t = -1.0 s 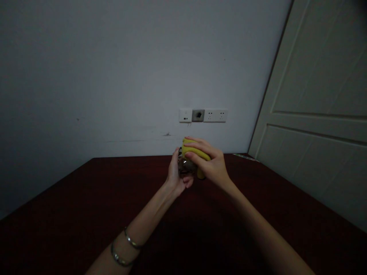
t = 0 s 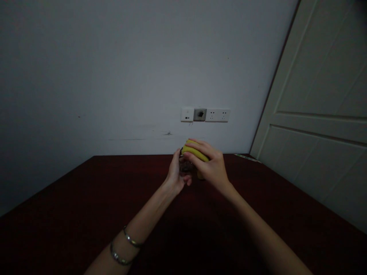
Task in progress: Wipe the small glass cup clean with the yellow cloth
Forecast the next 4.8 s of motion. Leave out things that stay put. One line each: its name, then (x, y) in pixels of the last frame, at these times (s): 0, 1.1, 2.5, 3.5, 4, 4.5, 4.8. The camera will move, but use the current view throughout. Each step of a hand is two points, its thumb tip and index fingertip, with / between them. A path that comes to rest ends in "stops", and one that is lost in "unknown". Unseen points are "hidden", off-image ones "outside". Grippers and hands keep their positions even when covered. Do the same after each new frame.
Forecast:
right hand: (187, 154)/(185, 145) (189, 152)/(186, 144) (186, 159)/(182, 149) (185, 173)/(186, 136) (182, 175)/(187, 135) (190, 163)/(196, 133) (189, 161)/(193, 137)

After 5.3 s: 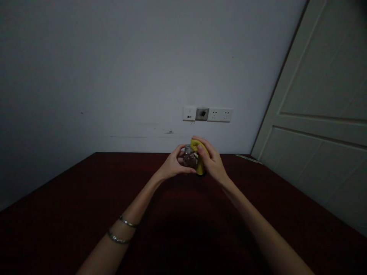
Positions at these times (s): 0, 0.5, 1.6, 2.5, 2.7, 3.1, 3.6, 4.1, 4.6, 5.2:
left hand: (195, 172)/(191, 147) (199, 173)/(192, 147) (198, 174)/(191, 151) (198, 164)/(186, 147) (196, 164)/(186, 146) (200, 173)/(191, 149) (202, 171)/(192, 149) (200, 166)/(190, 150) stops
right hand: (197, 148)/(191, 141) (196, 143)/(191, 140) (194, 147)/(190, 141) (197, 146)/(193, 140) (195, 151)/(191, 142) (194, 148)/(190, 143) (198, 143)/(193, 139) (196, 148)/(193, 140) (197, 148)/(194, 140) (191, 156)/(188, 148)

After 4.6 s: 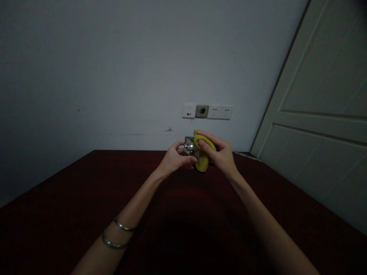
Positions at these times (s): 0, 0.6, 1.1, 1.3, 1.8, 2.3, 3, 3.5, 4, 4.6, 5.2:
small glass cup: (191, 147) (189, 148) (193, 151) (189, 148) (190, 148) (188, 150) (190, 149) (190, 150) (183, 150) (185, 153) (188, 150)
yellow cloth: (204, 150) (200, 150) (206, 152) (202, 151) (203, 151) (201, 151) (201, 150) (200, 151) (194, 148) (197, 152) (199, 153)
left hand: (198, 159)/(190, 146) (200, 161)/(188, 147) (201, 164)/(190, 147) (196, 154)/(191, 148) (192, 168)/(193, 146) (194, 166)/(185, 136) (197, 164)/(190, 143) (197, 164)/(189, 140) (192, 163)/(187, 139) (194, 166)/(189, 144) (197, 163)/(191, 142)
right hand: (198, 144)/(195, 135) (192, 152)/(190, 144) (201, 143)/(196, 137) (198, 157)/(195, 133) (192, 159)/(197, 130) (192, 148)/(193, 134) (197, 143)/(194, 137) (198, 143)/(192, 138) (188, 150)/(181, 141) (190, 149)/(184, 143) (192, 144)/(189, 137)

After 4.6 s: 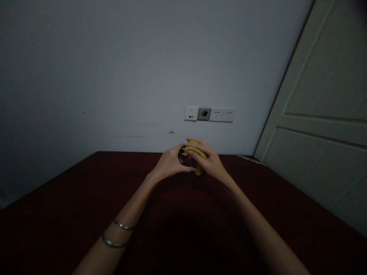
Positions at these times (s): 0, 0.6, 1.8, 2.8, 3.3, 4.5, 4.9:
small glass cup: (186, 156) (189, 153) (191, 151) (187, 153) (190, 155) (188, 155) (193, 153)
left hand: (194, 169)/(190, 147) (197, 166)/(192, 145) (199, 166)/(196, 149) (196, 165)/(191, 150) (199, 169)/(193, 149) (193, 154)/(192, 160) (191, 168)/(195, 156)
right hand: (190, 152)/(185, 146) (192, 148)/(189, 141) (198, 148)/(195, 139) (189, 153)/(184, 148) (194, 153)/(191, 146) (188, 169)/(193, 137) (193, 158)/(198, 136)

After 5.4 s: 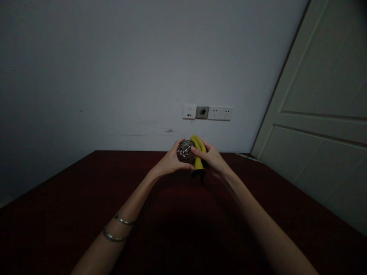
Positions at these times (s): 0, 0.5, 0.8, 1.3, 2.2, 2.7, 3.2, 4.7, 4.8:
small glass cup: (186, 151) (185, 152) (191, 155) (189, 156) (190, 158) (191, 155) (190, 154) (181, 151) (181, 150)
left hand: (194, 169)/(187, 139) (195, 169)/(188, 143) (199, 174)/(192, 143) (198, 173)/(194, 145) (197, 174)/(194, 145) (196, 171)/(194, 143) (197, 170)/(192, 143) (192, 165)/(186, 147) (192, 164)/(185, 147)
right hand: (190, 148)/(190, 138) (190, 146)/(186, 134) (198, 139)/(190, 136) (192, 145)/(187, 143) (193, 144)/(190, 141) (195, 143)/(191, 139) (195, 141)/(191, 137) (187, 150)/(183, 145) (188, 149)/(184, 144)

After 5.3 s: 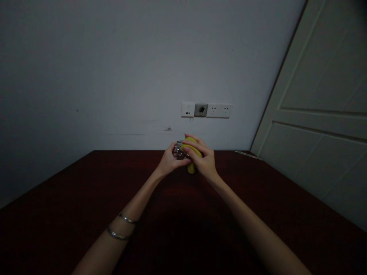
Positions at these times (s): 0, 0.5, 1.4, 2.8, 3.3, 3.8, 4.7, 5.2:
small glass cup: (181, 150) (183, 151) (185, 151) (185, 150) (187, 152) (187, 152) (187, 155) (188, 158)
left hand: (192, 161)/(185, 146) (192, 163)/(186, 147) (194, 163)/(188, 146) (192, 150)/(194, 151) (192, 172)/(194, 146) (194, 167)/(189, 144) (194, 170)/(191, 146) (196, 173)/(193, 145)
right hand: (186, 147)/(183, 142) (189, 148)/(185, 143) (191, 147)/(187, 142) (186, 166)/(189, 133) (189, 157)/(194, 131) (188, 148)/(187, 144) (193, 144)/(184, 144) (191, 148)/(185, 147)

